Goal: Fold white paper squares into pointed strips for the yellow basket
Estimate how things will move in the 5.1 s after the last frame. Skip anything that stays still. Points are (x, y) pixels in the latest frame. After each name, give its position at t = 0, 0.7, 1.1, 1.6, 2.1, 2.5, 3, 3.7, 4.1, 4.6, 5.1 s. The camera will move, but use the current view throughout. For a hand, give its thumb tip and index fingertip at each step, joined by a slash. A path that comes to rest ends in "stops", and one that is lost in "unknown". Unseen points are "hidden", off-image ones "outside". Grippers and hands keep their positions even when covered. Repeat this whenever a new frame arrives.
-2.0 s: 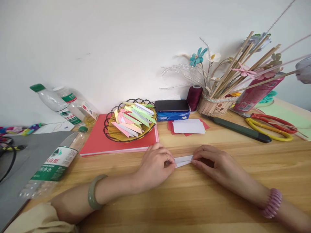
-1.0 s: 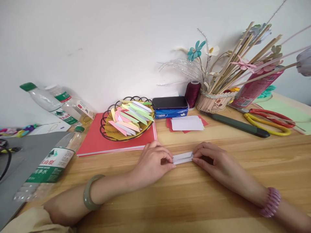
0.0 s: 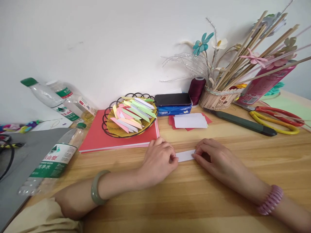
left hand: (175, 157)/(174, 162) (177, 158)/(182, 153) (185, 166)/(189, 161) (177, 165)/(189, 158) (175, 167)/(190, 158) (174, 169)/(188, 163) (174, 171)/(189, 168) (179, 177)/(182, 169) (173, 162)/(172, 166) (178, 157)/(176, 159) (176, 154)/(171, 154)
right hand: (195, 153)/(198, 159) (196, 151)/(198, 155) (199, 159)/(188, 152) (203, 170)/(191, 154) (204, 170)/(192, 155) (205, 169)/(194, 150) (198, 180)/(186, 152) (200, 174)/(193, 147) (205, 169)/(194, 161) (198, 157)/(195, 160) (197, 152)/(199, 157)

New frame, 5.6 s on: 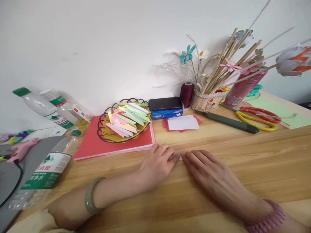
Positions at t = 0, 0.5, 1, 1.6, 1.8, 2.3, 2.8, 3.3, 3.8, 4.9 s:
folded white paper strip: (180, 157) (179, 160) (181, 161) (169, 161) (169, 157) (167, 164) (172, 167) (172, 156) (157, 126) (149, 128)
left hand: (176, 160)/(177, 156) (165, 163)/(168, 157) (163, 165)/(165, 160) (169, 167)/(165, 163) (168, 156)/(169, 158) (171, 159)/(172, 166) (168, 147)/(170, 161) (161, 146)/(159, 155) (149, 131)/(153, 129) (146, 141)/(150, 134)
right hand: (196, 165)/(184, 157) (204, 168)/(187, 158) (209, 167)/(190, 155) (178, 165)/(172, 163) (178, 157)/(176, 161) (168, 165)/(177, 183) (169, 164)/(169, 176) (185, 161)/(193, 176) (189, 133)/(184, 125) (185, 128)/(184, 117)

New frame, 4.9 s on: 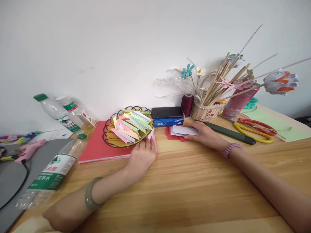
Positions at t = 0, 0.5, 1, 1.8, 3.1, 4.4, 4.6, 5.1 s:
white paper sheet: (185, 130) (185, 133) (183, 133) (176, 165) (176, 163) (176, 163) (177, 163) (179, 162)
left hand: (148, 147)/(152, 141) (155, 150)/(159, 144) (172, 181)/(174, 176) (172, 172)/(170, 172) (166, 167)/(165, 165) (163, 165)/(164, 162) (161, 165)/(164, 161) (172, 170)/(180, 166)
right hand: (185, 136)/(184, 126) (190, 131)/(186, 131) (190, 140)/(186, 140) (185, 172)/(180, 172) (190, 162)/(196, 167) (190, 160)/(197, 166) (190, 161)/(197, 167) (193, 158)/(197, 161)

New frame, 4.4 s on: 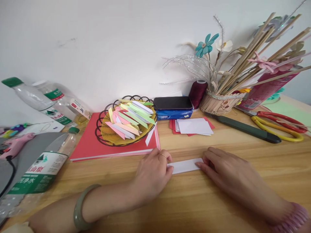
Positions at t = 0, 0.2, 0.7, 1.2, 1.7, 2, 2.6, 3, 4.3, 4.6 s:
white paper sheet: (185, 166) (186, 167) (188, 165) (188, 157) (185, 159) (187, 159) (187, 159) (186, 160) (183, 166) (185, 156)
left hand: (167, 165)/(169, 162) (165, 165)/(169, 160) (178, 171)/(189, 167) (178, 174)/(183, 164) (176, 183)/(179, 170) (177, 181)/(180, 169) (179, 178)/(182, 169) (176, 179)/(176, 174) (166, 181)/(166, 178) (176, 183)/(175, 189)
right hand: (200, 161)/(208, 167) (200, 161)/(209, 168) (204, 159)/(209, 162) (193, 189)/(182, 164) (210, 175)/(198, 155) (195, 187)/(183, 166) (192, 183)/(183, 166) (204, 175)/(194, 162) (194, 166)/(193, 159) (201, 164)/(195, 159)

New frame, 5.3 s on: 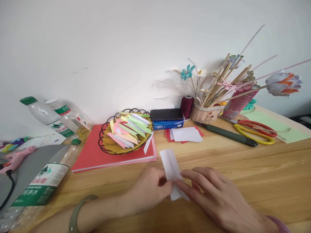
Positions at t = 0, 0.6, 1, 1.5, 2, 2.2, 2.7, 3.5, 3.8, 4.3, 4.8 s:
white paper sheet: (173, 173) (188, 169) (188, 167) (184, 165) (181, 165) (182, 165) (181, 165) (183, 166) (185, 170) (185, 197) (185, 190)
left hand: (171, 183)/(170, 194) (174, 180)/(173, 181) (173, 184)/(178, 178) (173, 183)/(175, 179) (172, 185)/(175, 178) (175, 188)/(179, 180) (174, 186)/(176, 180) (173, 189)/(176, 180) (171, 180)/(172, 173) (172, 175)/(172, 178) (174, 178)/(176, 171)
right hand: (196, 193)/(176, 181) (190, 182)/(185, 182) (190, 180)/(192, 185) (186, 178)/(188, 184) (187, 173)/(188, 181) (185, 173)/(187, 181) (184, 173)/(185, 181) (190, 175)/(190, 175) (198, 194)/(187, 179) (190, 184)/(192, 190) (186, 168)/(184, 171)

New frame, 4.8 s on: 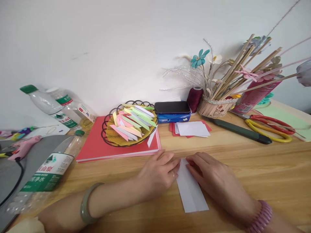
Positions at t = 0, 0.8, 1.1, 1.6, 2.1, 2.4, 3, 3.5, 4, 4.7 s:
white paper sheet: (190, 185) (189, 186) (189, 186) (189, 187) (190, 186) (189, 187) (189, 188) (187, 187) (188, 166) (186, 163)
left hand: (179, 172)/(181, 166) (180, 171)/(176, 166) (179, 170)/(175, 167) (181, 172)/(177, 172) (181, 171)/(178, 170) (182, 170)/(179, 168) (176, 174)/(180, 170) (178, 171)/(184, 168) (178, 178)/(176, 181) (177, 179)/(174, 180)
right hand: (192, 163)/(189, 166) (194, 175)/(185, 172) (195, 175)/(186, 174) (194, 174)/(184, 172) (190, 167)/(180, 166) (194, 168)/(178, 163) (201, 176)/(187, 172) (206, 197)/(197, 198) (195, 183)/(193, 184) (191, 171)/(191, 177)

